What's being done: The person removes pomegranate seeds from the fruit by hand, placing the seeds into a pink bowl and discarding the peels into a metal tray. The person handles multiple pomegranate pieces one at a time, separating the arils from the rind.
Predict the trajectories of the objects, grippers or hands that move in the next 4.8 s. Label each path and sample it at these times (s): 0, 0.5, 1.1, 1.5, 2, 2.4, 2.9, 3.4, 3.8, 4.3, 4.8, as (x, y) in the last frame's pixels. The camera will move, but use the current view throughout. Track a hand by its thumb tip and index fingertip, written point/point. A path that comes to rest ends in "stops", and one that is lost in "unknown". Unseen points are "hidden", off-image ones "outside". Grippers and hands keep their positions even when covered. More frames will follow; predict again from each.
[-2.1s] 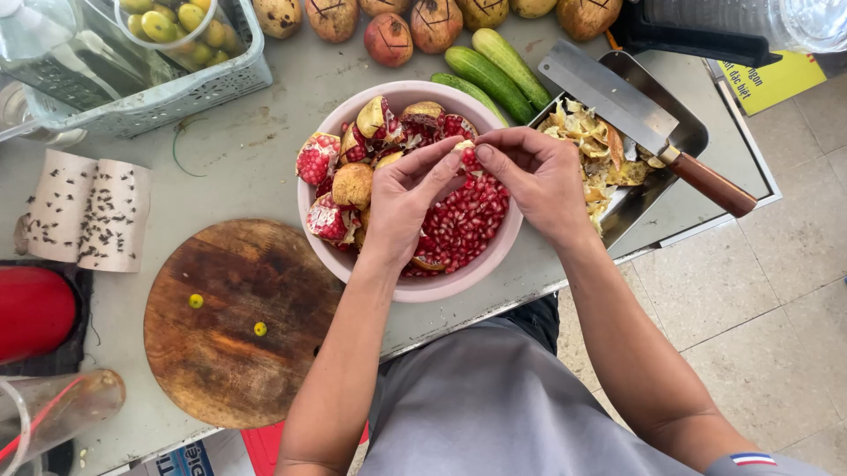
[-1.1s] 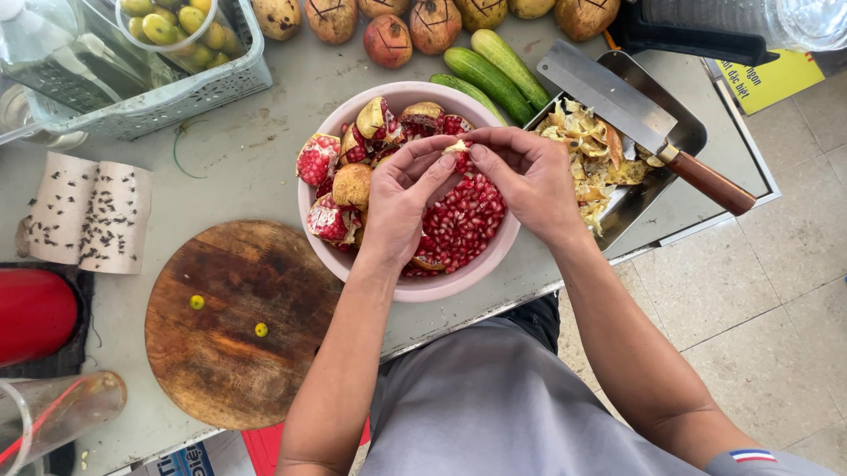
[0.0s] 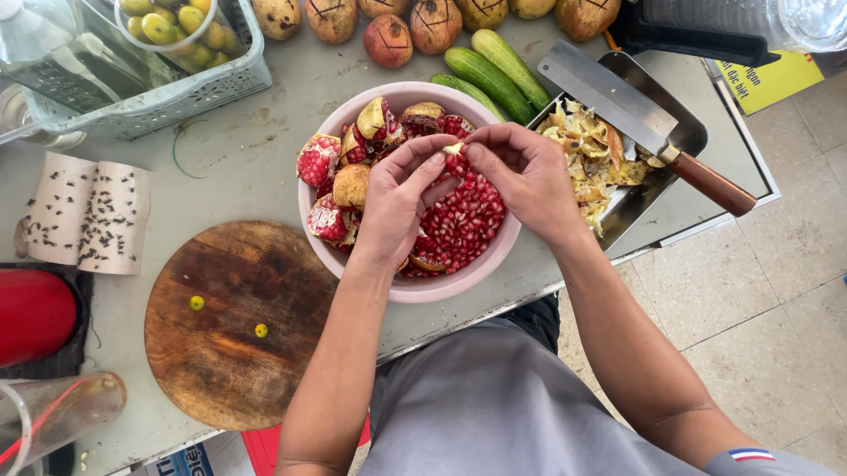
left hand: (438, 156)/(450, 140) (423, 151)/(435, 135) (436, 157)/(441, 141) (435, 151)/(444, 136) (435, 152)/(445, 141) (428, 150)/(445, 140) (445, 159)/(453, 139) (441, 155)/(447, 136) (451, 160)/(452, 140) (435, 149)/(442, 131) (452, 169)/(449, 139)

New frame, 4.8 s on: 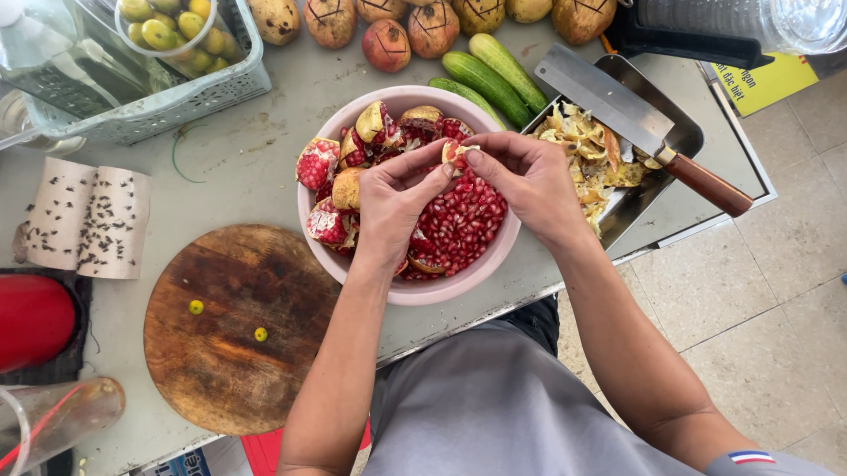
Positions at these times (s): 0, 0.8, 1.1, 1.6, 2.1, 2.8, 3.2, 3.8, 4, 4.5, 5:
small pomegranate piece with pale rind: (455, 156) (458, 157) (460, 156) (456, 156) (455, 157) (453, 155) (446, 156) (464, 160) (471, 162) (474, 167) (471, 144)
left hand: (448, 170)/(445, 140) (452, 178)/(448, 146) (450, 176)/(447, 144) (449, 176)/(444, 144) (439, 168)/(444, 146) (438, 169)/(443, 144) (426, 165)/(438, 140) (450, 167)/(452, 141) (458, 167)/(461, 144) (468, 173)/(467, 140) (457, 149)/(453, 125)
right hand: (473, 158)/(466, 143) (467, 160)/(460, 145) (476, 156)/(464, 139) (472, 166)/(464, 142) (470, 159)/(462, 150) (467, 163)/(459, 149) (479, 156)/(465, 145) (491, 155)/(478, 138) (491, 155)/(482, 139) (485, 170)/(485, 156) (532, 139)/(521, 126)

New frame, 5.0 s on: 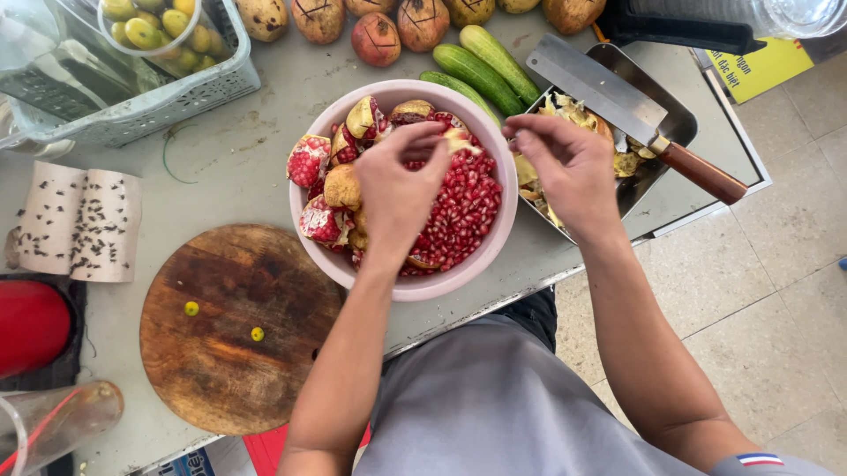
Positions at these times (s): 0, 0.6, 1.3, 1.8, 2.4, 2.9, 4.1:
left hand: (445, 146)/(441, 122) (450, 104)/(456, 77) (413, 126)/(420, 110) (420, 129)/(427, 113) (420, 131)/(428, 115) (416, 131)/(424, 115) (427, 130)/(438, 121)
right hand: (521, 134)/(510, 121) (506, 148)/(501, 134) (466, 172)/(465, 162) (461, 176)/(464, 163) (447, 180)/(460, 174) (441, 180)/(449, 169) (449, 133)/(452, 125)

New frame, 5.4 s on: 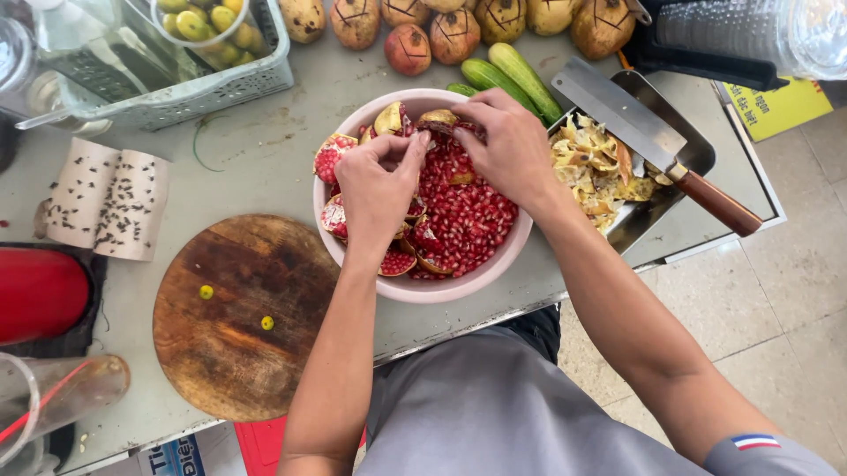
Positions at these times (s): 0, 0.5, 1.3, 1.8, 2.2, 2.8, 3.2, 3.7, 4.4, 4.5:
large pomegranate chunk with yellow rind: (441, 123) (522, 99) (469, 150) (452, 159) (458, 161) (458, 163) (455, 159) (456, 150) (458, 169) (458, 169)
left hand: (425, 136)/(417, 145) (489, 134)/(474, 149) (472, 156)/(470, 134) (464, 166)/(444, 134) (468, 172)/(453, 138) (471, 175)/(452, 144) (467, 165)/(442, 143) (452, 153)/(446, 139) (469, 178)/(454, 150) (470, 178)/(455, 148)
right hand: (457, 133)/(457, 111) (513, 110)/(521, 77) (500, 148)/(496, 134) (478, 157)/(477, 149) (475, 154)/(471, 147) (473, 150)/(473, 147) (479, 158)/(478, 153) (483, 181)/(481, 175) (483, 164)/(484, 150) (481, 161)/(484, 152)

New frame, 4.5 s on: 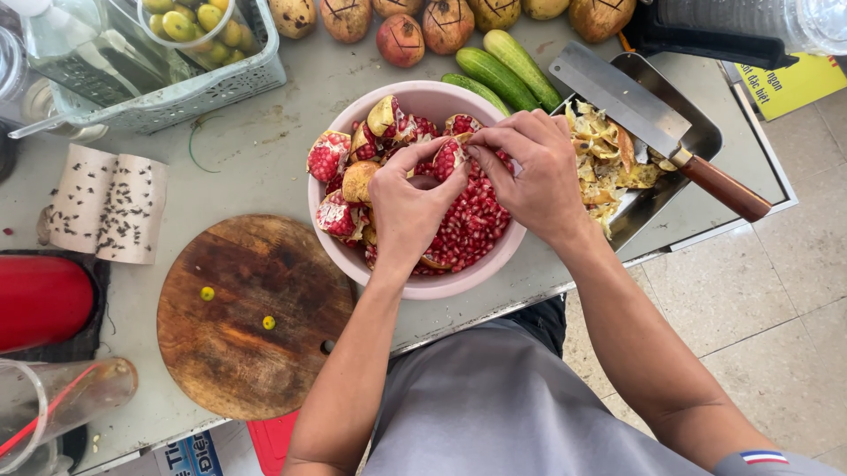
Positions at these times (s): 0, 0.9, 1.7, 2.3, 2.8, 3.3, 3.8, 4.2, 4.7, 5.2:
large pomegranate chunk with yellow rind: (449, 159) (469, 158) (450, 150) (453, 146) (449, 152) (457, 151) (461, 152) (465, 156) (457, 161) (468, 158)
yellow pomegranate peel: hidden hidden hidden hidden hidden (473, 142) (474, 142) (487, 140) (569, 148) (574, 144)
left hand: (462, 168)/(446, 137) (482, 168)/(475, 138) (443, 155)/(447, 138) (446, 150)/(449, 129) (453, 166)/(456, 128) (463, 158)/(459, 134) (460, 148)/(460, 133) (475, 167)/(473, 128) (434, 127)/(465, 136) (441, 120)/(471, 141)
right hand: (473, 149)/(475, 139) (530, 156)/(525, 141) (486, 143)/(478, 143) (479, 150)/(478, 138) (480, 153)/(476, 139) (482, 142)/(474, 141) (479, 152)/(478, 145) (499, 128)/(501, 124) (575, 123)/(584, 102) (473, 173)/(478, 144)

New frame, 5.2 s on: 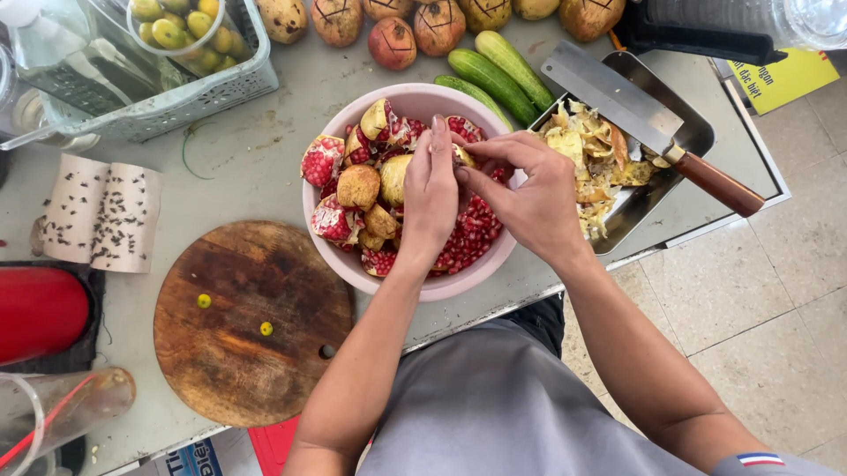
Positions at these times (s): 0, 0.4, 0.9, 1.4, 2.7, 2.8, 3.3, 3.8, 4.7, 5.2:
large pomegranate chunk with yellow rind: (459, 159) (455, 167) (446, 164) (436, 166) (462, 173) (462, 170) (466, 165) (476, 170) (465, 169) (456, 180)
left hand: (432, 121)/(462, 142) (425, 118)/(460, 154) (420, 121)/(452, 152) (411, 119)/(442, 144) (440, 129)/(474, 165) (444, 132)/(460, 169) (453, 132)/(460, 170) (463, 158)/(481, 145) (460, 173)/(463, 148) (455, 187)/(457, 157)
right hand: (465, 174)/(469, 145) (475, 160)/(468, 159) (471, 161)/(468, 145) (478, 160)/(473, 143) (482, 182)/(478, 157) (483, 177)/(482, 156) (485, 166)/(493, 159) (526, 134)/(527, 134) (493, 169)/(493, 146) (487, 168)/(487, 126)

